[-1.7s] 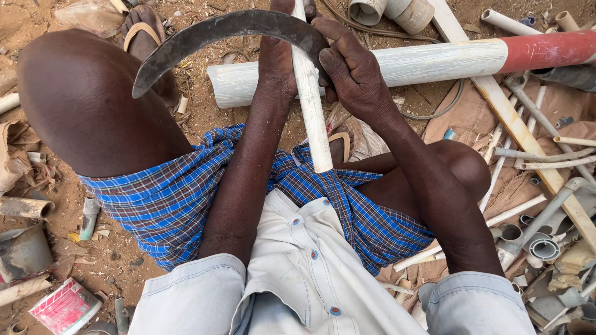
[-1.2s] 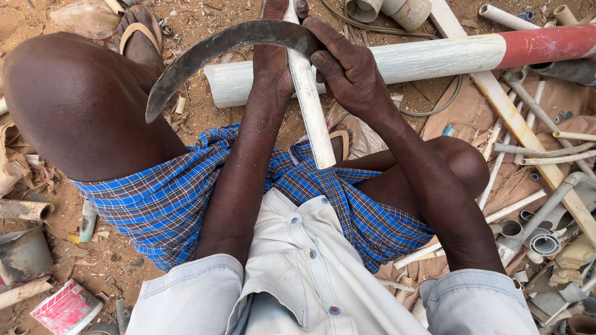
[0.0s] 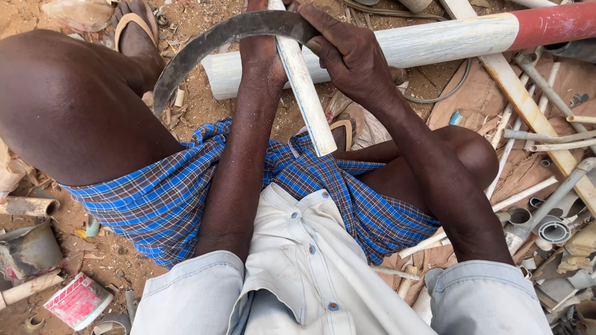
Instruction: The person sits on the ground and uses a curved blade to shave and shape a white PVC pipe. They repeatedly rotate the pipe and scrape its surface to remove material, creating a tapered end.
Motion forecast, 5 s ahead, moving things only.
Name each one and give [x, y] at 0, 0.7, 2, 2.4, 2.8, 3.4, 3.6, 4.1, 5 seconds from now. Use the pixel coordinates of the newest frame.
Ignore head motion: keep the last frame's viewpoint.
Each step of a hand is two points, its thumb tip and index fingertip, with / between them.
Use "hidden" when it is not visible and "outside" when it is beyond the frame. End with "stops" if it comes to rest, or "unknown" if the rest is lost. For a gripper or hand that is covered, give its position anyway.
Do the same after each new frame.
curved sickle with wooden handle: [263, 22] [269, 51] [277, 43] [277, 41] [278, 54] [280, 43] [280, 38] [277, 67] [278, 61]
thin white PVC pipe with blue stripe: [300, 79] [289, 84] [284, 82] [282, 82] [285, 84] [281, 79] [285, 82] [291, 87] [290, 84]
left hand: [270, 3]/[282, 0] outside outside/[278, 1] outside outside/[274, 8] outside outside [258, 4]/[282, 15] [261, 5]/[275, 0]

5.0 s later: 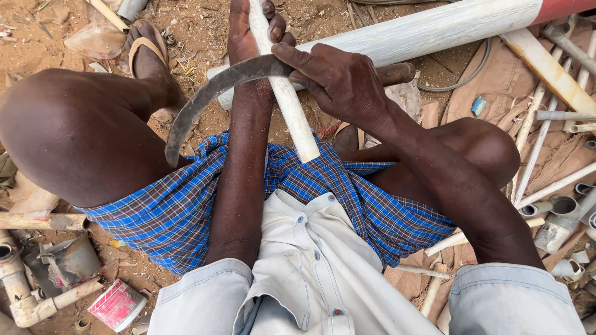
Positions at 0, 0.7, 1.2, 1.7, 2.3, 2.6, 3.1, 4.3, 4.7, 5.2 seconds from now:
curved sickle with wooden handle: [258, 68] [259, 50] [259, 71] [256, 60] [257, 54] [257, 57] [257, 70] [261, 50] [259, 55] [264, 68]
left hand: [243, 11]/[257, 5] [263, 13]/outside [240, 7]/outside outside/[252, 7] outside/[261, 8] [233, 2]/[256, 7] [233, 1]/[256, 8] [241, 5]/[257, 3] [225, 5]/[248, 4] [224, 5]/[248, 11]
right hand: [293, 69]/[277, 35] [296, 63]/[279, 35] [294, 75]/[278, 42] [291, 80]/[277, 48] [290, 74]/[277, 46] [292, 74]/[278, 48] [294, 79]/[280, 48] [291, 73]/[280, 38] [292, 75]/[278, 40] [299, 75]/[281, 44]

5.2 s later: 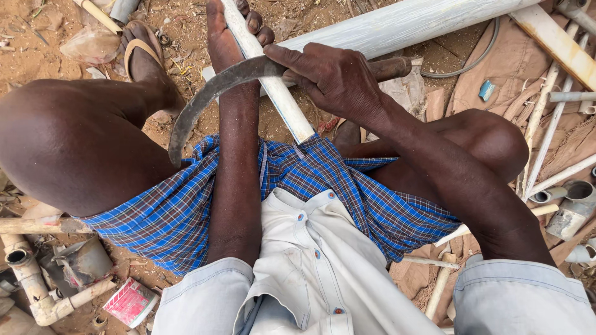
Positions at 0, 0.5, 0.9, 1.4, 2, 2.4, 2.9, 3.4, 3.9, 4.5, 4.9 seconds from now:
curved sickle with wooden handle: [253, 68] [247, 56] [246, 58] [250, 64] [247, 55] [245, 60] [245, 57] [249, 70] [250, 60] [244, 81] [242, 64]
thin white PVC pipe with blue stripe: [272, 82] [272, 75] [273, 77] [279, 78] [282, 81] [282, 82] [285, 83] [284, 84] [286, 79] [260, 59] [274, 79]
left hand: [212, 4]/[236, 9] [208, 3]/[235, 5] [211, 7]/[236, 6] [220, 5]/[242, 4] [243, 8]/[253, 3] [240, 14]/[260, 10] [244, 12]/[256, 7] [238, 7]/[258, 7] [242, 7]/[260, 10] [222, 3]/[240, 8] [214, 3]/[236, 9]
right hand: [290, 72]/[268, 42] [288, 72]/[271, 39] [286, 70]/[269, 36] [288, 73]/[272, 42] [285, 64]/[273, 30] [285, 72]/[271, 38] [286, 70]/[271, 35] [287, 77]/[272, 45] [288, 75]/[272, 46] [282, 87]/[265, 58] [277, 77]/[261, 44]

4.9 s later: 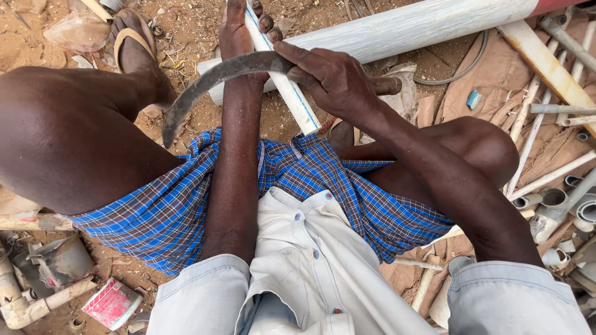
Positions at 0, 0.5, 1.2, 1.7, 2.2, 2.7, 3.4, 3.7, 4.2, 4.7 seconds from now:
curved sickle with wooden handle: [257, 61] [272, 80] [267, 26] [262, 13] [265, 15] [271, 35] [271, 38] [273, 28] [278, 27] [273, 71]
thin white PVC pipe with blue stripe: [282, 79] [255, 60] [267, 74] [299, 85] [305, 86] [301, 90] [298, 90] [304, 92] [303, 89] [301, 94]
left hand: outside/[250, 6] [202, 2]/[215, 5] outside [269, 9]/[290, 11] [266, 7]/outside [267, 8]/[294, 3] [267, 8]/[286, 8] [265, 7]/[292, 5] [266, 8]/[293, 7] [265, 6]/[293, 26]
right hand: [290, 78]/[278, 43] [303, 95]/[295, 67] [319, 61]/[317, 23] [308, 50]/[309, 10] [308, 47]/[307, 7] [306, 56]/[305, 21] [305, 55]/[299, 16] [309, 51]/[304, 12] [307, 52]/[303, 14] [304, 81]/[290, 47]

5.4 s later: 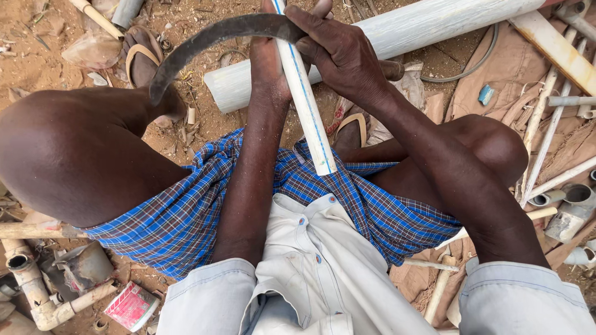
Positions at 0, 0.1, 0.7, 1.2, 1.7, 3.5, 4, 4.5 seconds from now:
curved sickle with wooden handle: [263, 25] [261, 47] [255, 78] [257, 38] [256, 3] [371, 45] [381, 45] [390, 45]
thin white PVC pipe with blue stripe: [300, 88] [293, 88] [282, 94] [288, 80] [301, 85] [257, 44] [240, 12] outside
left hand: [260, 9]/[294, 5] [247, 7]/[286, 6] [225, 6]/[252, 8] [242, 7]/[274, 10] [277, 12]/[287, 4] outside [264, 24]/[256, 11] [239, 11]/outside
right hand: [296, 48]/[288, 8] [292, 63]/[283, 33] [297, 86]/[277, 59] [291, 61]/[281, 23] [298, 32]/outside outside/[356, 1] unknown

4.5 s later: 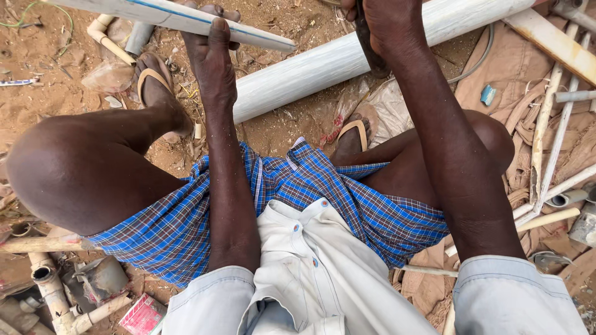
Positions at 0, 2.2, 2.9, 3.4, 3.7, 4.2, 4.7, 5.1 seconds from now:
curved sickle with wooden handle: [366, 42] outside outside outside outside [279, 3] outside outside
thin white PVC pipe with blue stripe: [177, 17] [329, 15] [314, 7] outside outside outside outside outside
left hand: [218, 27]/[205, 10] [308, 71]/[320, 53] [311, 74]/[301, 40] [313, 77]/[297, 42] [282, 64]/[275, 37] [297, 66]/[285, 40] [268, 71]/[265, 65] [277, 76]/[277, 80]
right hand: outside outside outside outside [298, 12]/outside [308, 26]/outside outside outside

